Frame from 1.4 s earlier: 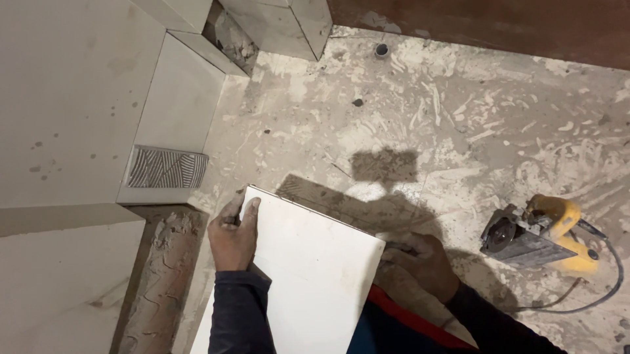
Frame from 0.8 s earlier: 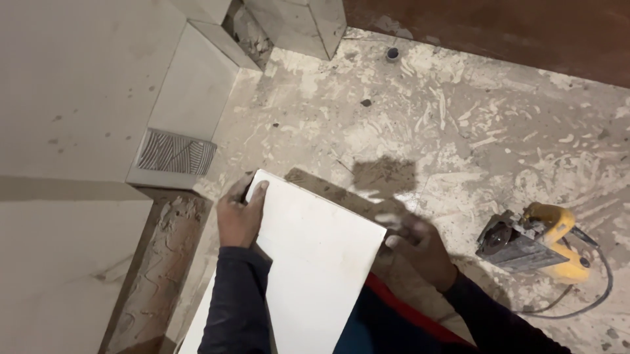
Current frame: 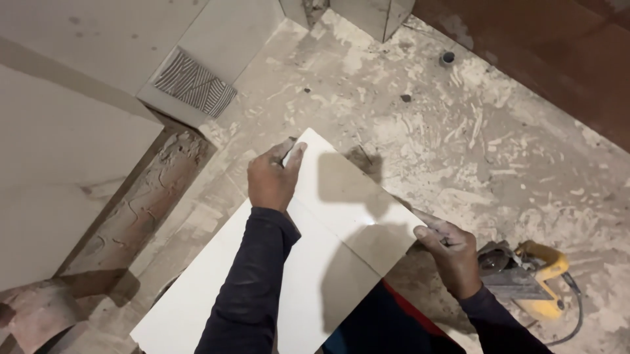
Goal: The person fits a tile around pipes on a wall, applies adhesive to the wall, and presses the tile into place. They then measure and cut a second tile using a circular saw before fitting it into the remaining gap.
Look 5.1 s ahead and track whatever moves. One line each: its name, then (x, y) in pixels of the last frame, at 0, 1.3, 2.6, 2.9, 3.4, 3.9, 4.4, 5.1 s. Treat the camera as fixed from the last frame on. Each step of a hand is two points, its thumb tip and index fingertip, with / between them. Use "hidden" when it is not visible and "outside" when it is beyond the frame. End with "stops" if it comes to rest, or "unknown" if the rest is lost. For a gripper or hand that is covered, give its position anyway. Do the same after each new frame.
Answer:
large white tile: (271, 280) (312, 273) (284, 271) (293, 261) (300, 260) (297, 262) (308, 255) (308, 253)
left hand: (301, 147)/(289, 141) (312, 138)/(314, 142) (324, 141)/(310, 132) (325, 139)/(310, 133) (327, 141)/(316, 139) (331, 140)/(324, 133) stops
right hand: (418, 230)/(415, 215) (467, 211)/(464, 211) (426, 216)/(418, 206) (429, 220)/(420, 207) (426, 224)/(424, 212) (430, 219)/(425, 206) (430, 219)/(432, 214) (436, 222)/(434, 214)

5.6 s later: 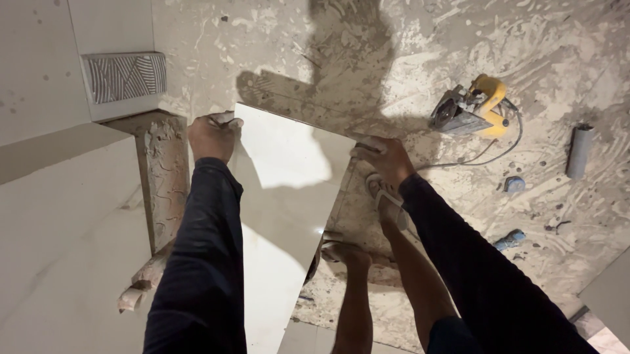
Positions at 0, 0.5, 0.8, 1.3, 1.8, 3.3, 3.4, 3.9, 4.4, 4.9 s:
large white tile: (268, 223) (271, 221) (272, 223) (271, 224) (272, 223) (271, 225) (273, 226) (276, 226) (280, 219) (281, 222)
left hand: (240, 123)/(232, 116) (241, 122)/(232, 116) (241, 124)/(232, 118) (240, 126)/(232, 119) (242, 127)/(233, 121) (241, 125)/(234, 120) (241, 123)/(234, 118) (287, 139)/(242, 112) (311, 148)/(239, 117) (312, 151)/(239, 120)

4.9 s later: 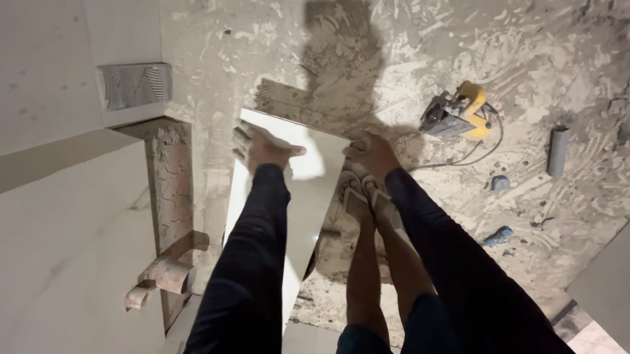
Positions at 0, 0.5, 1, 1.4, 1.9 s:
large white tile: (276, 216) (271, 216) (274, 216) (254, 220) (259, 225)
yellow circular saw: (456, 113) (456, 113) (456, 113) (456, 113) (446, 154)
left hand: (304, 149)/(235, 122) (303, 151)/(246, 128) (303, 151)/(244, 136) (298, 161)/(227, 135) (299, 173)/(223, 136)
right hand: (345, 151)/(347, 138) (349, 145)/(348, 133) (347, 151)/(347, 134) (411, 135)/(413, 129) (462, 142)/(461, 138)

